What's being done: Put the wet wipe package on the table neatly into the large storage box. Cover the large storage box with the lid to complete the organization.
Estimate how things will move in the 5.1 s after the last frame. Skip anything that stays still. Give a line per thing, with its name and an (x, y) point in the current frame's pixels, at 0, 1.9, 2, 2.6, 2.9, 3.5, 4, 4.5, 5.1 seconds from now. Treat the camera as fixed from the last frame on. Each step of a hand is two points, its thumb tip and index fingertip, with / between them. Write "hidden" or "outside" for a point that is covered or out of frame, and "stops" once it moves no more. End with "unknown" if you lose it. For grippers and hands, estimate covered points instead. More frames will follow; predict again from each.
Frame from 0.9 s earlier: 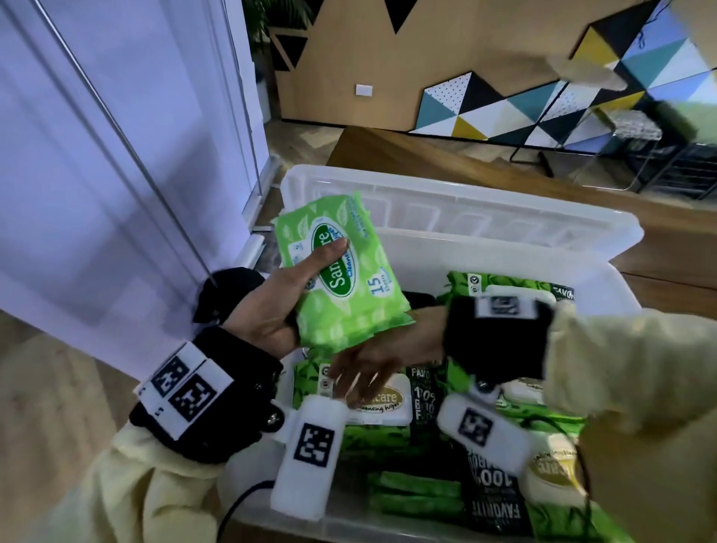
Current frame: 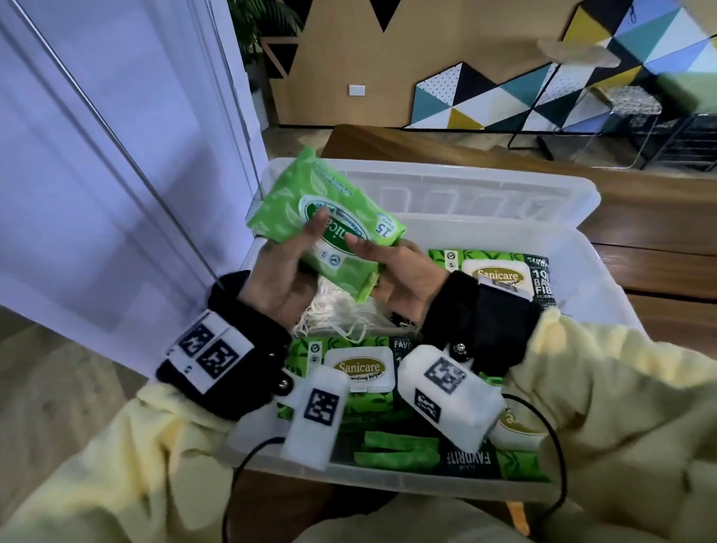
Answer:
small light green wet wipe pack: (327, 224) hidden (307, 442) (314, 435) (314, 435) (314, 435) hidden hidden hidden
translucent plastic box lid: (437, 193) (437, 193) (437, 193) (437, 193) (436, 188) (430, 196) (446, 277) (452, 346) (448, 353)
left hand: (331, 209)/(336, 209) (264, 331)/(278, 269) (264, 333)/(279, 273) (300, 176)/(300, 124) (340, 194)/(341, 164) (311, 184)/(334, 158) (295, 339)/(331, 310) (331, 485)/(347, 407) (338, 494)/(345, 429)

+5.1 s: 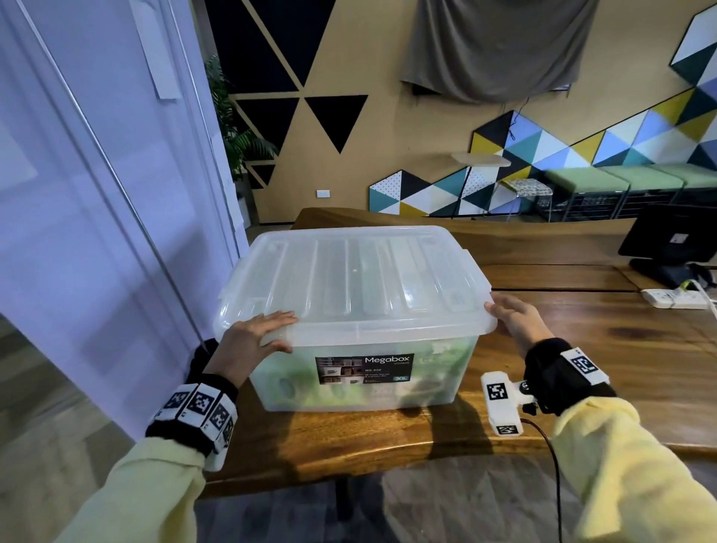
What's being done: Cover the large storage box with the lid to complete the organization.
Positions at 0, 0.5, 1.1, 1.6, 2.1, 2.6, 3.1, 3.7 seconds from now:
translucent plastic box lid: (356, 280) (357, 280) (355, 281) (354, 280) (355, 280) (354, 281) (352, 267) (349, 248)
large translucent storage box: (358, 341) (358, 341) (358, 341) (358, 341) (358, 341) (361, 338) (361, 324) (361, 314)
left hand: (292, 350)/(296, 315) (265, 329)/(261, 309) (214, 296)/(245, 303) (242, 301)/(226, 296) (238, 303)/(231, 293) (321, 362)/(312, 308) (283, 357)/(306, 310) (283, 336)/(310, 292)
right hand: (485, 304)/(488, 295) (493, 302)/(490, 309) (497, 289)/(468, 311) (464, 291)/(490, 287) (471, 290)/(487, 284) (409, 352)/(412, 309) (431, 344)/(409, 304) (417, 333)/(398, 288)

